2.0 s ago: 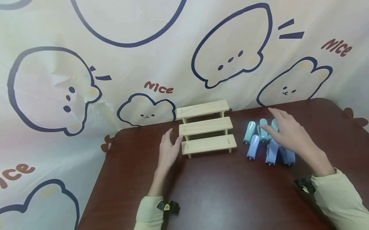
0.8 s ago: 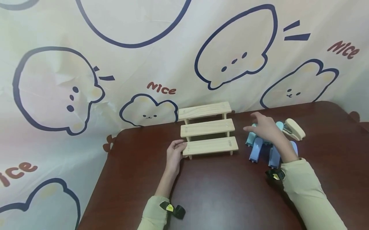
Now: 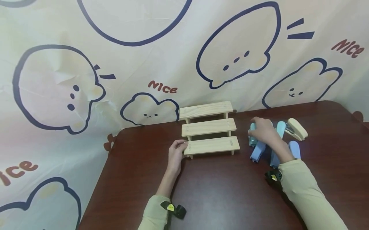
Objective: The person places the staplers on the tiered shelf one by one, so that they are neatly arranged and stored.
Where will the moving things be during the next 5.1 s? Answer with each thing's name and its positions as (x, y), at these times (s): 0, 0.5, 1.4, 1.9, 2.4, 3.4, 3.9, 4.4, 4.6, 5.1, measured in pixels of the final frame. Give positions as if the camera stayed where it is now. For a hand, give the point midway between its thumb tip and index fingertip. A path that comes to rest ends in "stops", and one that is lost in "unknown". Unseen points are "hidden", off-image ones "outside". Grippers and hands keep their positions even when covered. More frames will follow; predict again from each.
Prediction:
teal mini stapler: (253, 134) (254, 127) (243, 103) (225, 100) (207, 105) (190, 107) (187, 106) stops
right hand: (246, 127) (250, 120) (244, 91) (223, 90) (204, 96) (183, 99) (183, 99) (186, 95) (204, 96) (252, 106)

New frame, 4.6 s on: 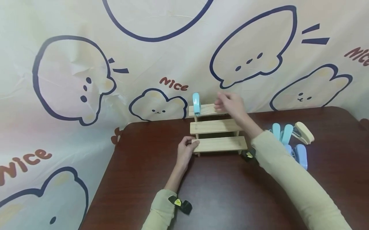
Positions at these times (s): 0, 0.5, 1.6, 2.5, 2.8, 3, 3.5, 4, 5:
teal mini stapler: (276, 132) (276, 132) (276, 132) (276, 132) (276, 132) (276, 132) (273, 132) (274, 131) (277, 116)
right hand: (214, 95) (262, 107) (273, 111) (275, 113) (271, 117) (267, 121) (265, 128) (266, 127) (276, 108)

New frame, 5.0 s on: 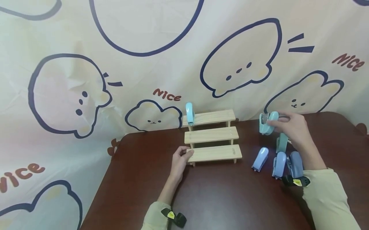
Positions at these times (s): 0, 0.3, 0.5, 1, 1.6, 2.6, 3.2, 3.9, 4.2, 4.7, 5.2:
teal mini stapler: (268, 124) (269, 122) (269, 121) (270, 120) (271, 119) (259, 113) (242, 98) (222, 103) (218, 105) (214, 108) (212, 110)
right hand: (269, 115) (271, 112) (271, 112) (272, 110) (272, 109) (262, 102) (242, 88) (220, 95) (217, 97) (211, 100) (208, 103)

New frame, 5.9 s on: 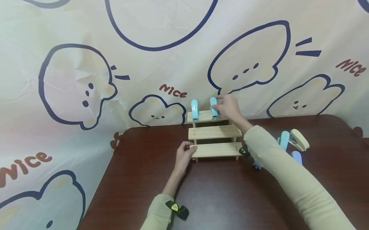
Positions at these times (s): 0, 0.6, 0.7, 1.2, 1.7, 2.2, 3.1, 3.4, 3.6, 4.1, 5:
right hand: (210, 101) (210, 102) (210, 102) (210, 102) (210, 101) (227, 107) (272, 114) (275, 115) (278, 115) (284, 117) (279, 123)

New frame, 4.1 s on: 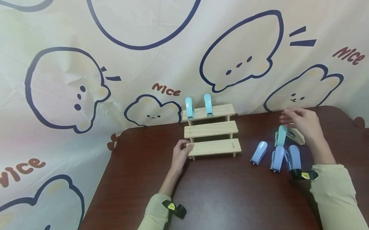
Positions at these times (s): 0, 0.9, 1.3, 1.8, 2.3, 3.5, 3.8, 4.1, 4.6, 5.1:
right hand: (281, 111) (276, 117) (275, 121) (272, 123) (270, 128) (275, 127) (274, 127) (273, 127) (270, 129) (267, 133)

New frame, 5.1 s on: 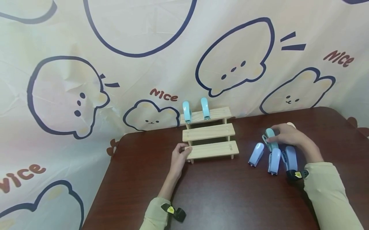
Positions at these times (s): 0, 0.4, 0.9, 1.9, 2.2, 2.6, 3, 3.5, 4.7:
teal mini stapler: (270, 139) (272, 136) (274, 128) (272, 120) (272, 112) (258, 110) (246, 104) (232, 102) (223, 106)
right hand: (264, 135) (267, 131) (272, 121) (273, 110) (274, 103) (262, 100) (248, 93) (230, 93) (218, 100)

